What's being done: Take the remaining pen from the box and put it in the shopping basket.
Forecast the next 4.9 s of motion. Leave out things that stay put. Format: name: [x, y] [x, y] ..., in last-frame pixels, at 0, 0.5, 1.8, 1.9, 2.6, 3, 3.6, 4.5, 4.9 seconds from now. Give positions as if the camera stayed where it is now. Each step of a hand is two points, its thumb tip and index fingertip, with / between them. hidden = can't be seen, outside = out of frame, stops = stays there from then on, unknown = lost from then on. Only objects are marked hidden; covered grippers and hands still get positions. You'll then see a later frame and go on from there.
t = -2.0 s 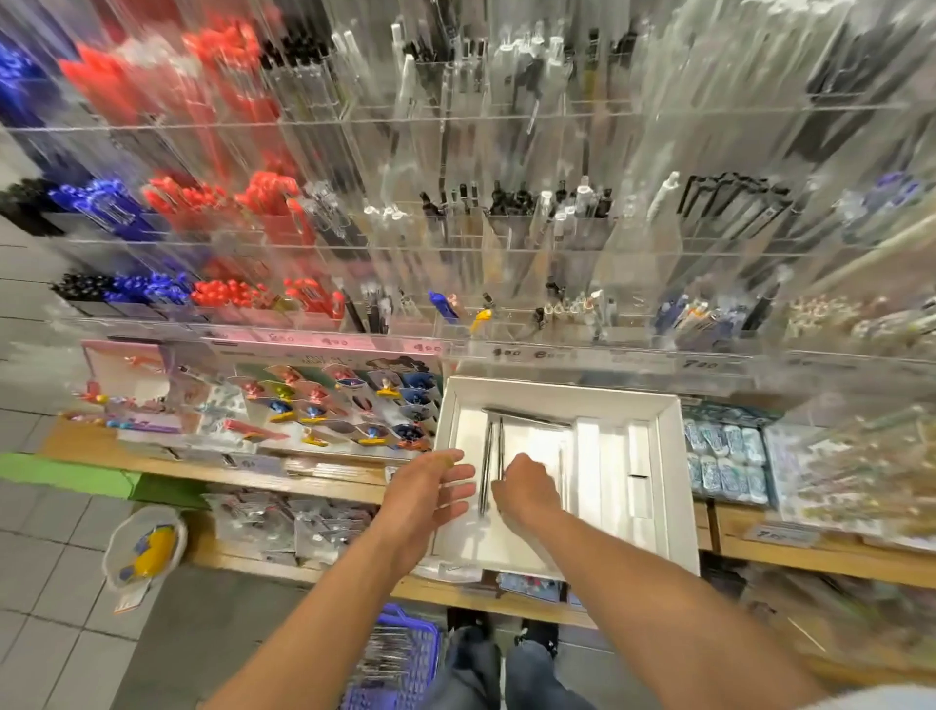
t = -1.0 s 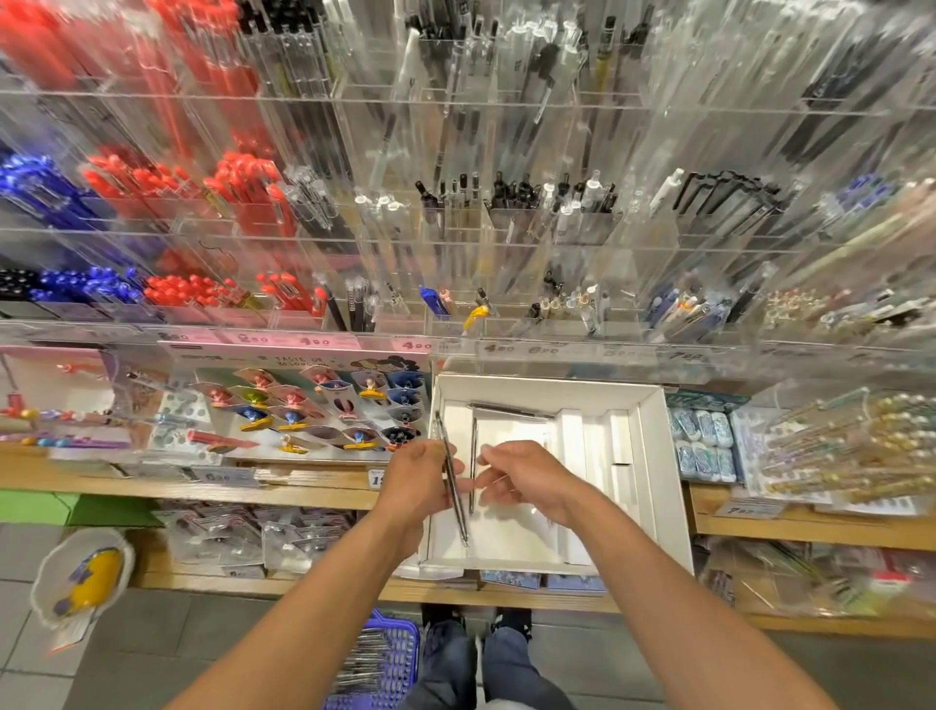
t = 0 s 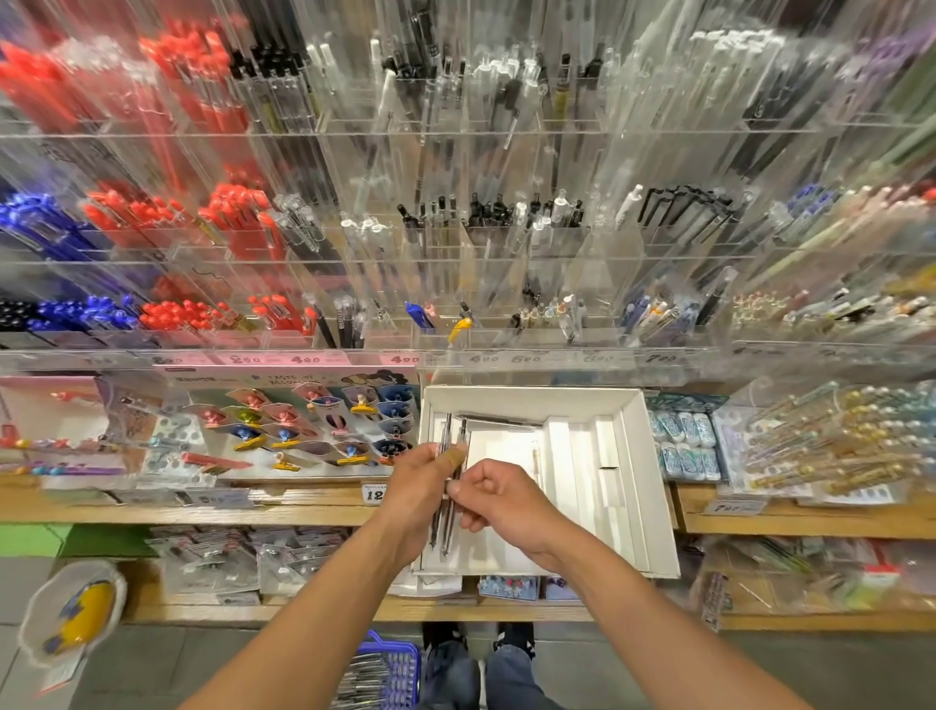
dark gray pen: [440, 483] [428, 493] [433, 508] [433, 510] [399, 523] [386, 545] outside outside outside
dark gray pen: [453, 486] [436, 492] [440, 505] [438, 504] [403, 520] [390, 540] outside outside outside
dark gray pen: [499, 422] [496, 421] [450, 493] [448, 491] [406, 513] [395, 536] outside outside outside
white pen: [535, 468] hidden hidden hidden [535, 473] [523, 486] [363, 649] outside outside
left hand: [466, 443]/[457, 465] [434, 452]/[446, 458] [458, 461]/[452, 470] [452, 462]/[450, 466] [420, 472]/[420, 474] [395, 488]/[406, 483] outside outside outside
right hand: [446, 487]/[454, 493] [502, 421]/[496, 414] [486, 463]/[492, 470] [522, 465]/[528, 456] [533, 472]/[530, 460] [510, 461]/[498, 467] [330, 666]/[322, 671] outside outside

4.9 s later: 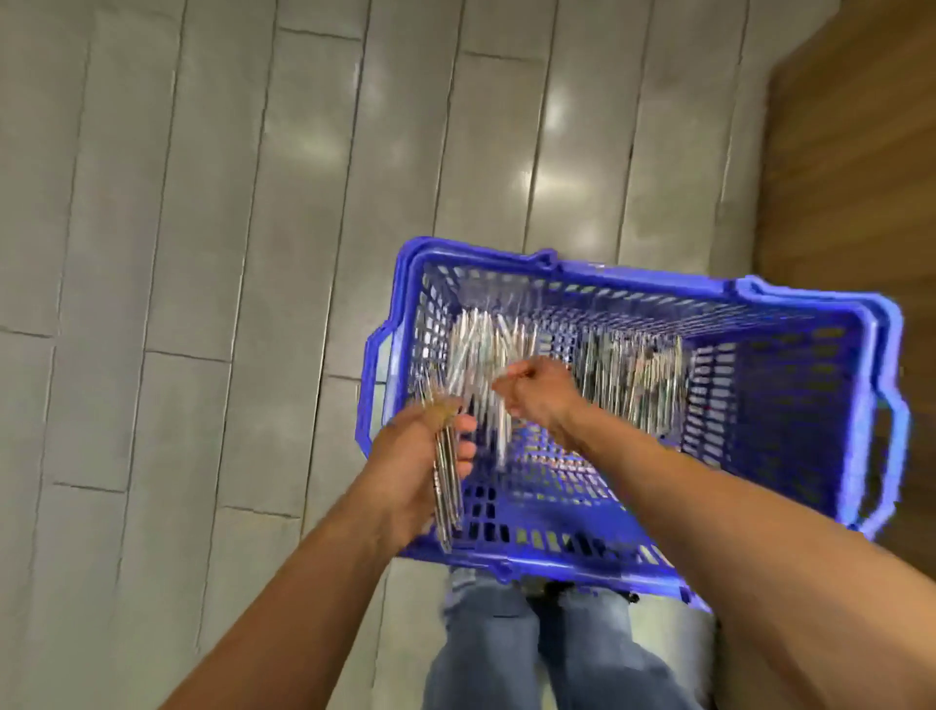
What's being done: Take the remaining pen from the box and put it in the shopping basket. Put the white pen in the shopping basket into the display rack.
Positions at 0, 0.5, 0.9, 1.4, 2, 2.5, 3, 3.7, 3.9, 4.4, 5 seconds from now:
blue shopping basket: [622, 425] [622, 425] [622, 425] [622, 425] [609, 427] [637, 436] hidden hidden hidden hidden hidden
dark gray pen: [442, 468] [492, 435] [588, 406] hidden hidden hidden hidden hidden hidden hidden hidden
dark gray pen: [449, 463] [499, 429] [592, 402] hidden hidden hidden hidden hidden hidden hidden hidden
dark gray pen: [455, 458] [503, 426] [596, 399] hidden hidden hidden hidden hidden hidden hidden hidden
white pen: [505, 413] [512, 350] [514, 354] [514, 354] [514, 354] hidden hidden hidden hidden hidden hidden
bunch of white pens: [480, 359] [480, 359] [480, 359] [480, 359] [480, 359] [481, 379] [344, 384] hidden hidden hidden hidden
left hand: [457, 402]/[465, 404] [510, 388]/[512, 389] [608, 390]/[591, 372] [616, 388]/[606, 367] [385, 347]/[375, 360] [330, 342]/[348, 374] unknown
right hand: [495, 390]/[505, 384] [508, 376]/[502, 386] [662, 409]/[655, 409] [818, 421]/[831, 409] [835, 428]/[828, 458] outside unknown

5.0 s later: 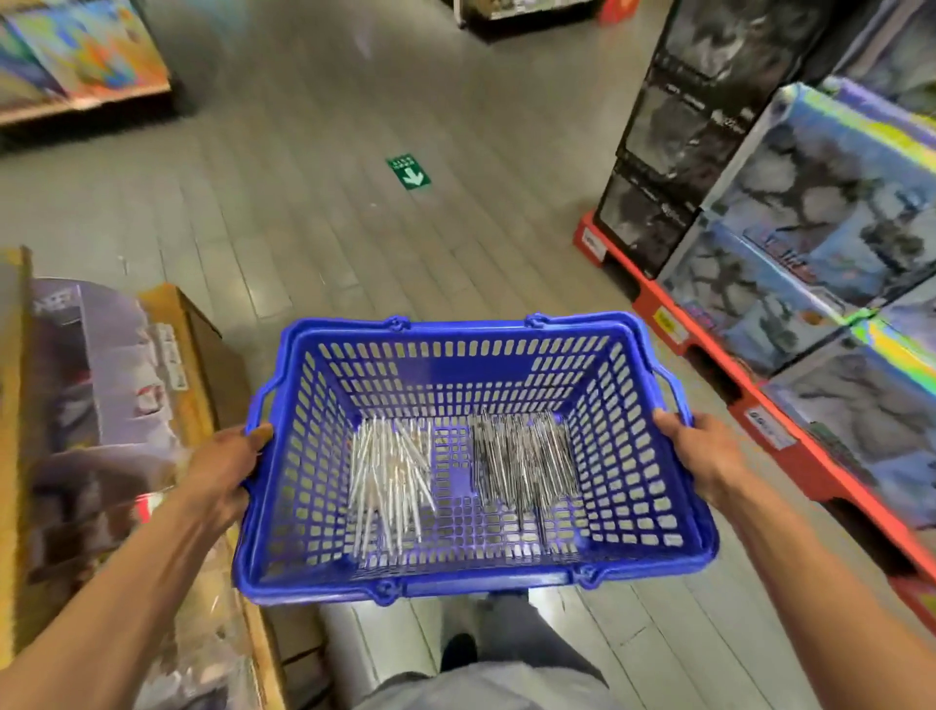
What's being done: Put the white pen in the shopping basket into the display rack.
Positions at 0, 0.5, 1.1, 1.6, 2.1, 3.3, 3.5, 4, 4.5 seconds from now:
blue shopping basket: [471, 461] [429, 351] [379, 241] [334, 164] [271, 117] outside outside outside outside
bunch of white pens: [390, 477] [367, 379] [330, 268] [288, 187] [239, 140] outside outside outside outside
left hand: [272, 428]/[288, 432] [257, 326]/[264, 332] [234, 208]/[239, 214] [199, 120]/[205, 124] [147, 90]/[159, 99] outside outside outside outside
right hand: [652, 412]/[651, 429] [550, 249]/[554, 263] [458, 131]/[461, 143] [391, 58]/[398, 73] outside/[305, 12] outside outside outside outside

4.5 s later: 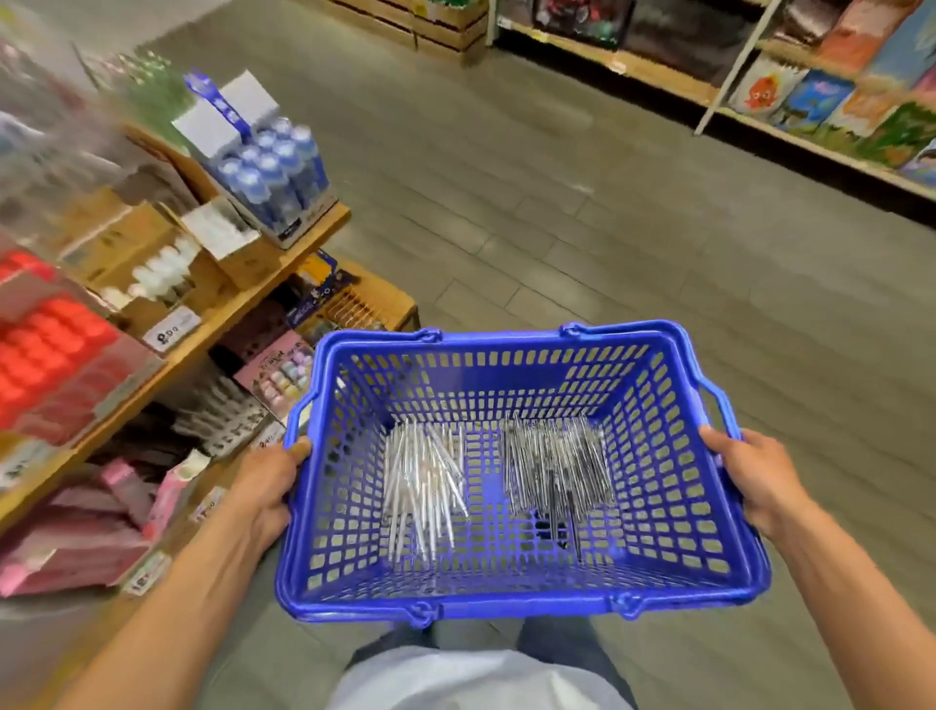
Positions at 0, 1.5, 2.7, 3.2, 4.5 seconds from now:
blue shopping basket: [515, 476] [411, 437] stops
bunch of white pens: [424, 483] [388, 474] [392, 471] [391, 472] [387, 478]
left hand: [312, 441]/[321, 452] [336, 510]/[344, 511] [342, 503]/[344, 504] [338, 499]/[338, 503] [360, 472]/[361, 468]
right hand: [694, 430]/[694, 442] [447, 359]/[450, 364] [445, 363]/[451, 363] [444, 363]/[449, 362] [391, 459]/[394, 459]

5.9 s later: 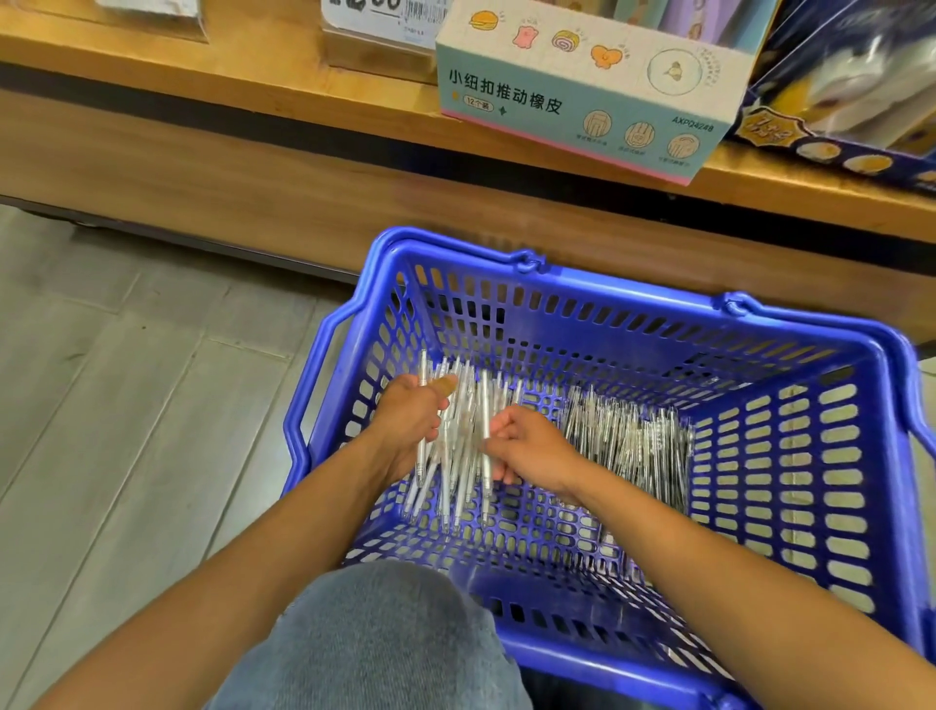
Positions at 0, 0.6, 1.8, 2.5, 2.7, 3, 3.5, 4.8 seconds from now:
white pen: [486, 430] [442, 415] hidden hidden hidden hidden hidden hidden
white pen: hidden hidden hidden [512, 426] [476, 423] [452, 425] hidden hidden
left hand: [451, 380]/[419, 374] [445, 378]/[437, 379] [446, 380]/[425, 374] [458, 380]/[429, 382] [472, 372]/[431, 377] [467, 384]/[456, 387] [474, 391]/[445, 393] [456, 402]/[431, 395]
right hand: [483, 447]/[488, 437] [473, 442]/[477, 446] [468, 411]/[468, 412] [514, 419]/[511, 424] [475, 425]/[474, 427] [450, 423]/[456, 426] [495, 425]/[516, 414] [497, 424]/[506, 427]

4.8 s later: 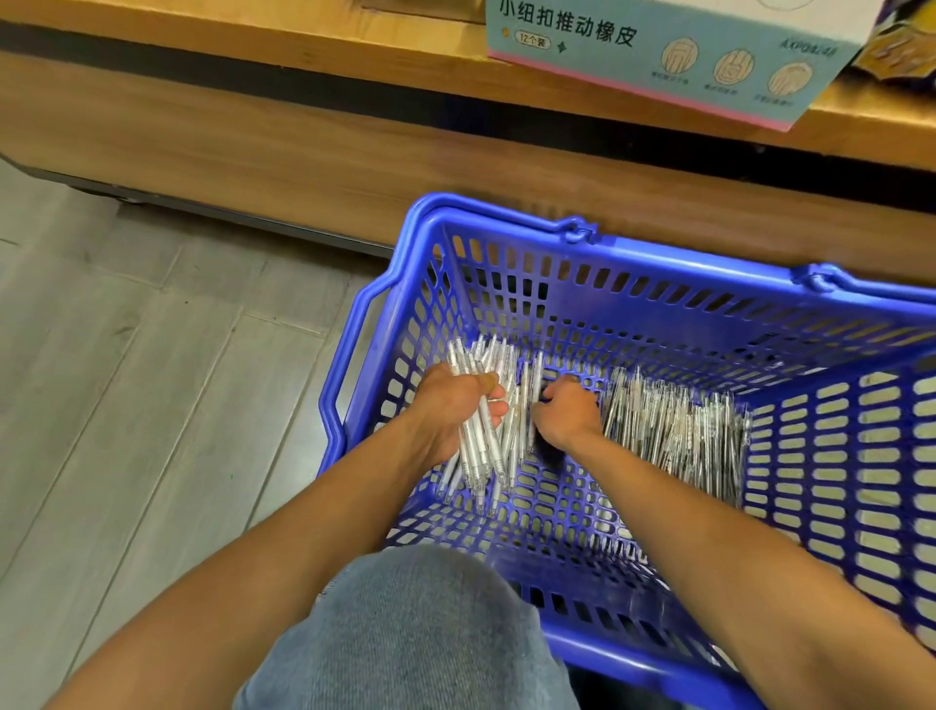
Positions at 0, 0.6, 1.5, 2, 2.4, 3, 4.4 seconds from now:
white pen: [535, 401] [524, 417] hidden hidden hidden hidden hidden
white pen: hidden hidden [525, 409] [522, 411] [486, 424] hidden hidden
left hand: [493, 382]/[467, 374] [513, 367]/[455, 367] [495, 390]/[453, 379] [501, 376]/[441, 372] [512, 380]/[443, 372] [499, 395]/[460, 382] [519, 385]/[452, 366]
right hand: [534, 405]/[544, 408] [518, 426]/[524, 415] [524, 402]/[543, 395] [517, 408]/[528, 388] [485, 419]/[486, 409] [520, 432]/[530, 431] [494, 414]/[496, 406]

